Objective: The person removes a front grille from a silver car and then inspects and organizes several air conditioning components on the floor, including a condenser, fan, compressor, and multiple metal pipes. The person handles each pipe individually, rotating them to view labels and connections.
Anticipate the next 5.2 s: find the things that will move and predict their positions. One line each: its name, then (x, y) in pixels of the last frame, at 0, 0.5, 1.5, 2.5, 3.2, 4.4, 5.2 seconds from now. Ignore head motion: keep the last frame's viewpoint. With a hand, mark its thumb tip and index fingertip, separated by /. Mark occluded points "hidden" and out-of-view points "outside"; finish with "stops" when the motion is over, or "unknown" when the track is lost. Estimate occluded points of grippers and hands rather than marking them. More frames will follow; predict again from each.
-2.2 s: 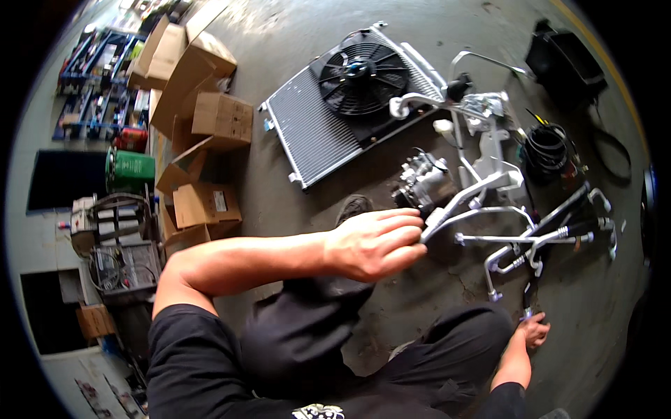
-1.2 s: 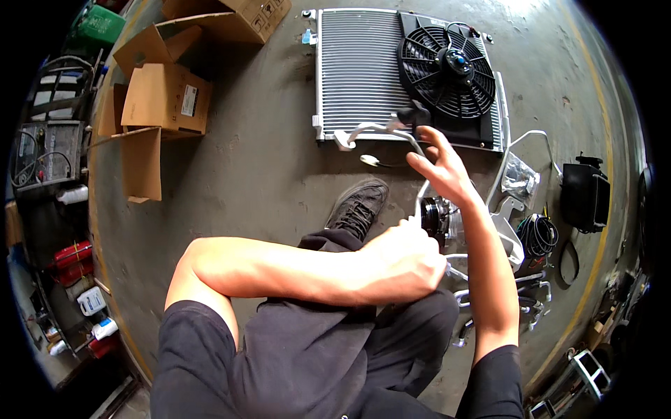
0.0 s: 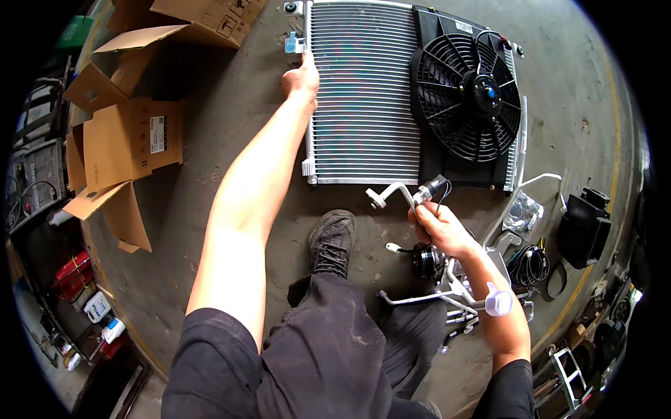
bent aluminium pipe with pressure switch: (440, 246) (451, 275) (418, 281) (454, 330) (438, 311) (426, 274) (438, 276)
condenser with black fan: (409, 96) (420, 113) (501, 133) (502, 146) (426, 108) (412, 114) (412, 114)
left hand: (302, 52)/(307, 70) (289, 60)/(303, 95) (348, 142)/(333, 155) (401, 138)/(368, 167) (299, 55)/(308, 86) (324, 80)/(320, 78) (394, 291)/(424, 300)
right hand: (414, 207)/(408, 222) (422, 228)/(418, 240) (384, 237)/(383, 256) (433, 283)/(422, 299) (415, 277)/(411, 298) (424, 251)/(415, 264) (451, 236)/(443, 234)

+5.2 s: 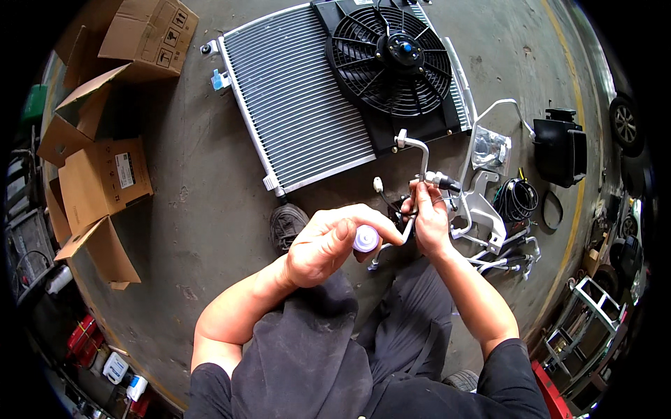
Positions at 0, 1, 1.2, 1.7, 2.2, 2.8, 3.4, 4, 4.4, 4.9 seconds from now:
bent aluminium pipe with pressure switch: (411, 220) (387, 247) (364, 254) (377, 303) (380, 303) (340, 261) (328, 240) (330, 235) (343, 246) (380, 242)
left hand: (343, 219)/(395, 238) (345, 251)/(354, 231) (320, 253)/(329, 239) (318, 257)/(320, 253) (323, 232)/(325, 234) (289, 208)/(291, 209) (279, 195)/(281, 195) (283, 195)/(282, 204) (307, 213)/(303, 221) (368, 243)/(366, 221)
right hand: (419, 185)/(411, 186) (388, 195)/(379, 196) (375, 201)/(365, 198) (385, 267)/(387, 255) (426, 294)/(429, 283) (410, 262)/(400, 277) (408, 258)/(403, 280) (412, 257)/(401, 275) (412, 257)/(398, 275) (416, 269)/(411, 288)

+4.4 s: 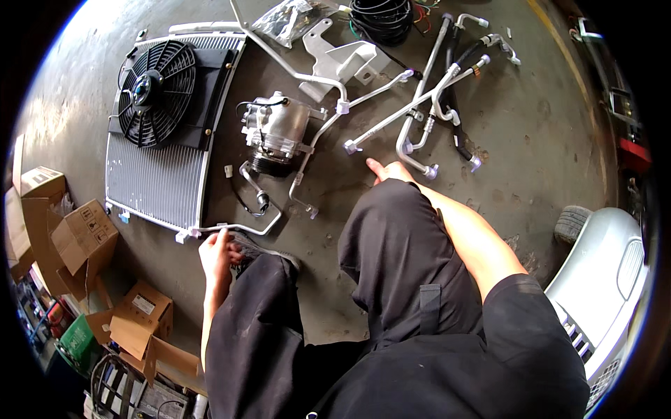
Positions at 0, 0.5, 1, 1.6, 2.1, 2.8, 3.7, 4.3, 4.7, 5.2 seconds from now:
bent aluminium pipe with pressure switch: (270, 224) (261, 199) stops
long curved aluminium pipe: (320, 132) (327, 122) (345, 127) (352, 140) (351, 139) (355, 130) (365, 120) (384, 128) (398, 154) (396, 134)
left hand: (224, 229)/(231, 236) (298, 198)/(282, 184) (309, 218)/(306, 221) (313, 220)/(317, 223) (318, 221)/(325, 222) (320, 222)/(322, 218) (326, 227)/(321, 214) stops
right hand: (369, 162)/(380, 188) (383, 169)/(401, 188) (381, 179)/(396, 191) (382, 178)/(395, 191) stops

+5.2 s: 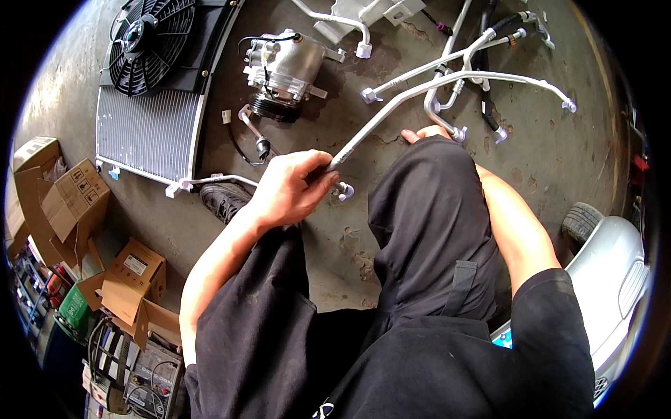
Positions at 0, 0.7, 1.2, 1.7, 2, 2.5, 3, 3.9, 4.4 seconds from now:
long curved aluminium pipe: (430, 84) (404, 68) (390, 73) (405, 63) (400, 46) (409, 58) (401, 52) (365, 87) (351, 64)
left hand: (334, 178)/(328, 166) (330, 173)/(329, 166) (323, 173)/(322, 167) (318, 175)/(317, 170) (317, 175)/(311, 166) (310, 174)/(304, 162) (310, 174)/(304, 164) (322, 168)/(303, 167) (304, 161)/(295, 158)
right hand: (405, 135)/(415, 152) (404, 135)/(414, 152) (402, 139)/(411, 151) (402, 137)/(414, 152) (403, 137)/(413, 152) (402, 139)/(412, 152) (401, 140)/(411, 153) (418, 139)/(413, 142) (397, 143)/(408, 151)

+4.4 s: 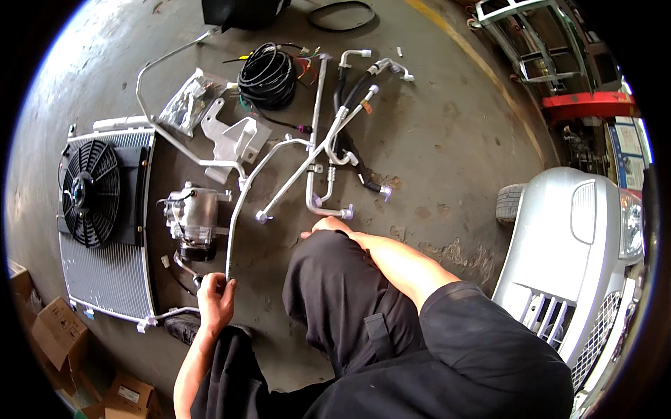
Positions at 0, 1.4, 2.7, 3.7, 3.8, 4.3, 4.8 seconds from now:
bent aluminium pipe with pressure switch: (196, 281) (214, 301) stops
long curved aluminium pipe: (245, 189) (262, 277) stops
black hose with white label and hooked metal end: (339, 124) (339, 124) (387, 128) (459, 147) (457, 136) (423, 196) (365, 218)
straight aluminium pipe with yellow tag: (315, 154) (315, 154) (315, 154) (364, 158) (366, 144) (363, 128) (336, 150)
thick black hose with metal fittings: (352, 155) (352, 155) (352, 155) (423, 174) (426, 154) (369, 127) (369, 127)
left hand: (233, 282)/(226, 282) (212, 310)/(208, 305) (149, 332)/(150, 328) (257, 390)/(243, 372) (256, 386)/(240, 368) (284, 383)/(270, 369) (292, 376)/(278, 361)
right hand: (303, 240)/(317, 241) (322, 215)/(331, 218) (395, 186)/(394, 187) (543, 162)/(524, 172) (547, 160)/(528, 171) (474, 272)/(447, 264) (422, 302)/(389, 294)

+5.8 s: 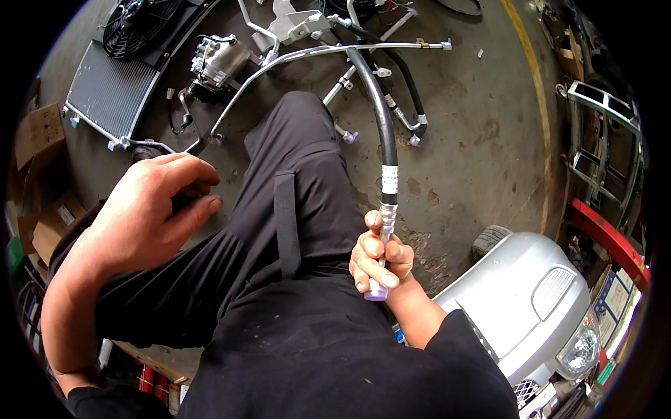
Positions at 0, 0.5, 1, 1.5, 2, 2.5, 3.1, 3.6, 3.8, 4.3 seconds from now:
black hose with white label and hooked metal end: (380, 110) (355, 111) (316, 105) (299, 87) (318, 118) (423, 115) (453, 82) (427, 75) (436, 77) (413, 85)
straight aluminium pipe with yellow tag: (356, 47) (356, 47) (356, 47) (356, 47) (356, 47) (356, 47) (348, 79) (339, 93) (342, 93) (325, 108)
left hand: (206, 206)/(208, 187) (203, 208)/(206, 186) (223, 220)/(224, 194) (237, 195)/(240, 182) (248, 267)/(249, 219) (232, 232)/(229, 194) (213, 210)/(212, 176) (211, 204)/(213, 172) (211, 200)/(213, 169) (213, 194)/(213, 164)
right hand: (396, 246)/(370, 219) (377, 254)/(340, 216) (310, 260)/(292, 215) (270, 180)/(263, 183) (339, 61)/(336, 69) (386, 88)/(389, 93) (411, 116)/(400, 109) (413, 108)/(401, 109) (413, 110)/(406, 109) (387, 113)/(380, 113)

